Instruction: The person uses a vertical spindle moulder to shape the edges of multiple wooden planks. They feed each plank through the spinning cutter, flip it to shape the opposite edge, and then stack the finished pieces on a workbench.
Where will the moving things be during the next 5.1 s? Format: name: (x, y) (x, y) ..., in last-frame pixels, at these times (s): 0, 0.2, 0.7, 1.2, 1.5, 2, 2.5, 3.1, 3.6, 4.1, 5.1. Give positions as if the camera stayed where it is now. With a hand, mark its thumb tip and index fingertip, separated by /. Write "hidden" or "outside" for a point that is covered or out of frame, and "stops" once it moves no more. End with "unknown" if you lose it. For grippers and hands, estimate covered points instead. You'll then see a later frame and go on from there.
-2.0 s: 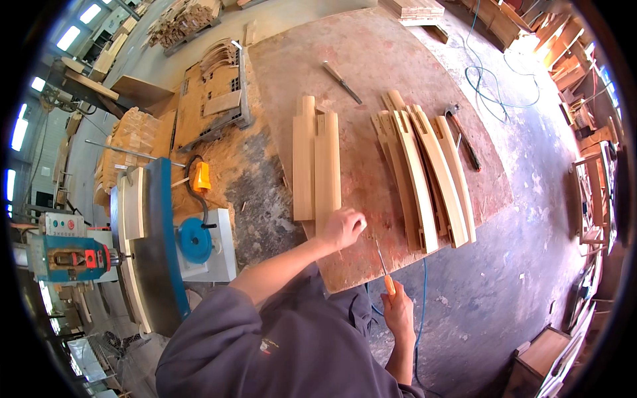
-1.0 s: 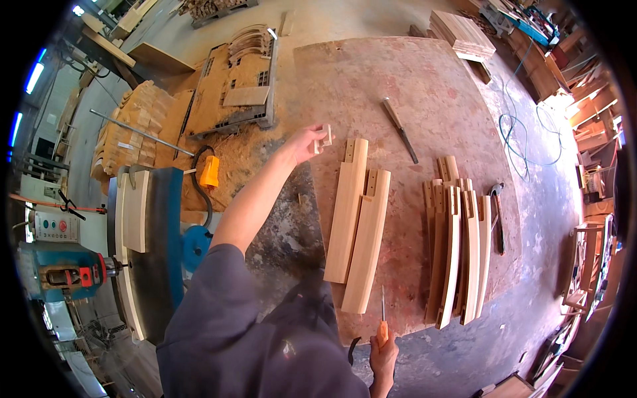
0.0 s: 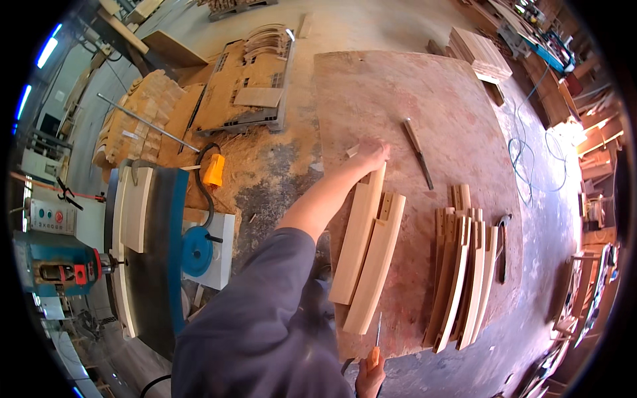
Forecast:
orange-handled hand saw: (375, 350) (375, 349) (375, 350) (440, 378) (384, 386) outside outside outside outside outside hidden
left hand: (387, 156)/(384, 149) (369, 131)/(367, 127) (361, 157)/(360, 139) (359, 248)/(353, 222) (353, 250)/(345, 229) (346, 341)/(356, 338) (340, 362)/(344, 361) (315, 387)/(324, 383) (293, 351)/(289, 344) (249, 362)/(248, 356) (250, 382)/(247, 378)
right hand: (363, 356)/(374, 348) (363, 359)/(374, 350) (362, 363)/(376, 355) (423, 391)/(439, 384) (376, 397)/(385, 391) outside outside outside outside outside (381, 305)/(382, 303)

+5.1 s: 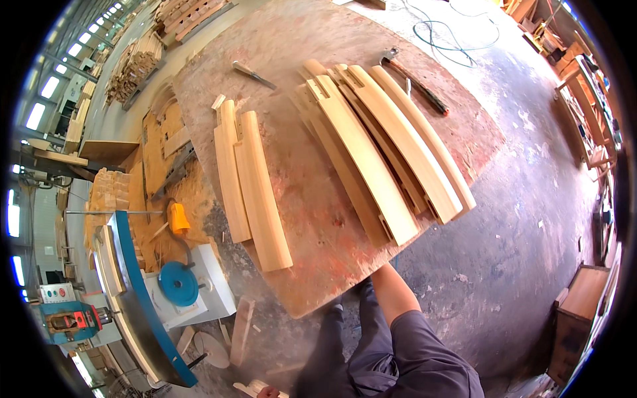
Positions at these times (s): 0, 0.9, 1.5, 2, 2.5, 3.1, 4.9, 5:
bundle of curved wooden planks: (383, 154) (383, 154) (378, 150) (351, 155) (341, 144) (341, 144) (341, 144) (353, 153)
curved notched wooden plank: (230, 174) (230, 174) (274, 195) hidden hidden hidden hidden hidden
curved notched wooden plank: (261, 194) (272, 193) (320, 197) hidden hidden hidden hidden hidden
left hand: (277, 389)/(275, 386) (294, 225)/(244, 211) (293, 230)/(287, 228) (342, 222)/(334, 212) (244, 308)/(243, 304) (182, 345)/(178, 349) (258, 244)/(268, 238) (288, 208)/(298, 209)
right hand: (360, 241)/(361, 238) (447, 178)/(462, 161) (443, 174)/(445, 174) (414, 182)/(406, 169) (436, 163)/(445, 151) (115, 246)/(117, 244) (404, 148)/(426, 157) (390, 148)/(406, 162)

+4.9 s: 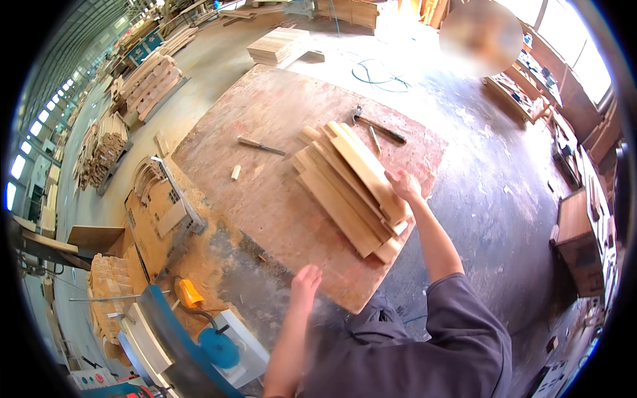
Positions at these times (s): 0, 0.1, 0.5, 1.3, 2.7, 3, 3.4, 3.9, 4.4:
bundle of curved wooden planks: (353, 189) (354, 187) (342, 196) (338, 212) (344, 239) (376, 229) (517, 229) (577, 260) (591, 264)
left hand: (312, 267)/(313, 265) (326, 235)/(328, 237) (329, 214)/(329, 219) (318, 238)/(317, 234) (322, 279)/(328, 268) (345, 268)/(350, 255) (495, 255)/(487, 249) (557, 266)/(549, 264) (578, 254)/(572, 257)
right hand: (385, 174)/(399, 175) (376, 177)/(387, 183) (362, 203)/(378, 192) (357, 218)/(358, 211) (358, 268)/(350, 251) (389, 271)/(378, 243) (504, 276)/(498, 249) (562, 286)/(560, 267) (583, 278)/(578, 270)

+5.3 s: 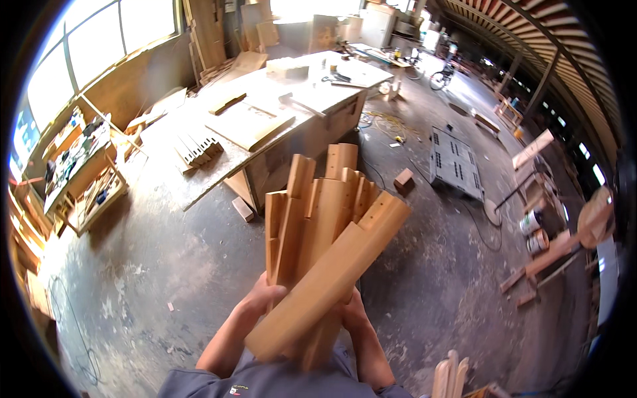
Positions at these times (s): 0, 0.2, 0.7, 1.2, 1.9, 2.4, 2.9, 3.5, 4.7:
bundle of curved wooden planks: (320, 249) (336, 209) (355, 114) (367, 87) (365, 73) (367, 72) (364, 70) (355, 74) (352, 71)
left hand: (287, 290)/(295, 271) (310, 237)/(316, 224) (341, 125)/(343, 128) (359, 88)/(359, 95) (361, 74)/(360, 79) (364, 74)/(362, 80) (361, 70)/(361, 75) (354, 70)/(348, 75) (226, 116)/(218, 108)
right hand: (322, 302)/(328, 281) (342, 253)/(343, 239) (367, 145)/(366, 151) (376, 107)/(371, 113) (378, 82)/(376, 90) (378, 76)/(374, 85) (369, 75)/(367, 81) (363, 72)/(362, 77) (352, 101)/(352, 102)

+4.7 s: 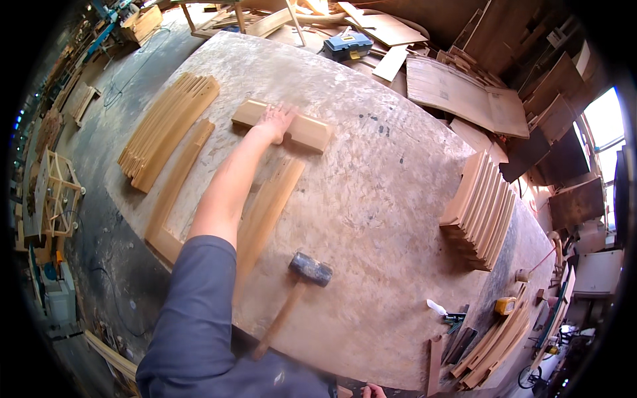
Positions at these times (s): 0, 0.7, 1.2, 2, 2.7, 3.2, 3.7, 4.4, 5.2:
short flat wooden board: (284, 125) (154, 185) (133, 333) (76, 273) (51, 257) (49, 265) (42, 266) (39, 272) (37, 282)
left hand: (278, 135)/(294, 109) (140, 171)/(187, 147) (141, 335)/(152, 301) (79, 270)/(81, 263) (53, 265)/(53, 270) (50, 271)/(51, 277) (45, 276)/(47, 281) (45, 284)/(47, 288) (41, 289)/(43, 295)
right hand: (367, 386)/(368, 384) (306, 337)/(319, 325) (281, 311)/(307, 297) (110, 289)/(92, 261) (75, 255)/(59, 239) (58, 259)/(61, 254) (49, 255)/(48, 251) (45, 267)/(41, 269) (41, 280)/(38, 280)

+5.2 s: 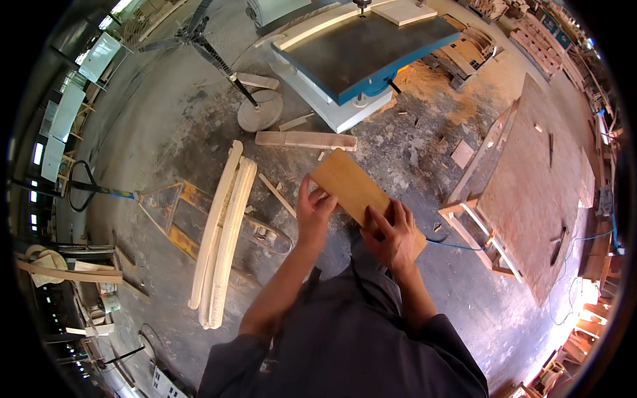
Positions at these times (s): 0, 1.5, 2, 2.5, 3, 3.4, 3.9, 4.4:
short flat wooden board: (366, 204) (358, 44) (362, 42) (370, 41) (370, 45) (369, 41) (367, 34) (370, 32)
left hand: (333, 198)/(311, 176) (322, 42)/(316, 27) (334, 38)/(323, 21) (339, 35)/(330, 18) (336, 35)/(327, 19) (339, 34)/(330, 18) (343, 30)/(332, 16) (347, 28)/(333, 15)
right hand: (369, 232)/(373, 209) (356, 57)/(354, 41) (358, 54)/(357, 38) (363, 49)/(364, 36) (359, 46)/(361, 33) (362, 48)/(363, 34) (370, 48)/(368, 34) (375, 49)/(375, 36)

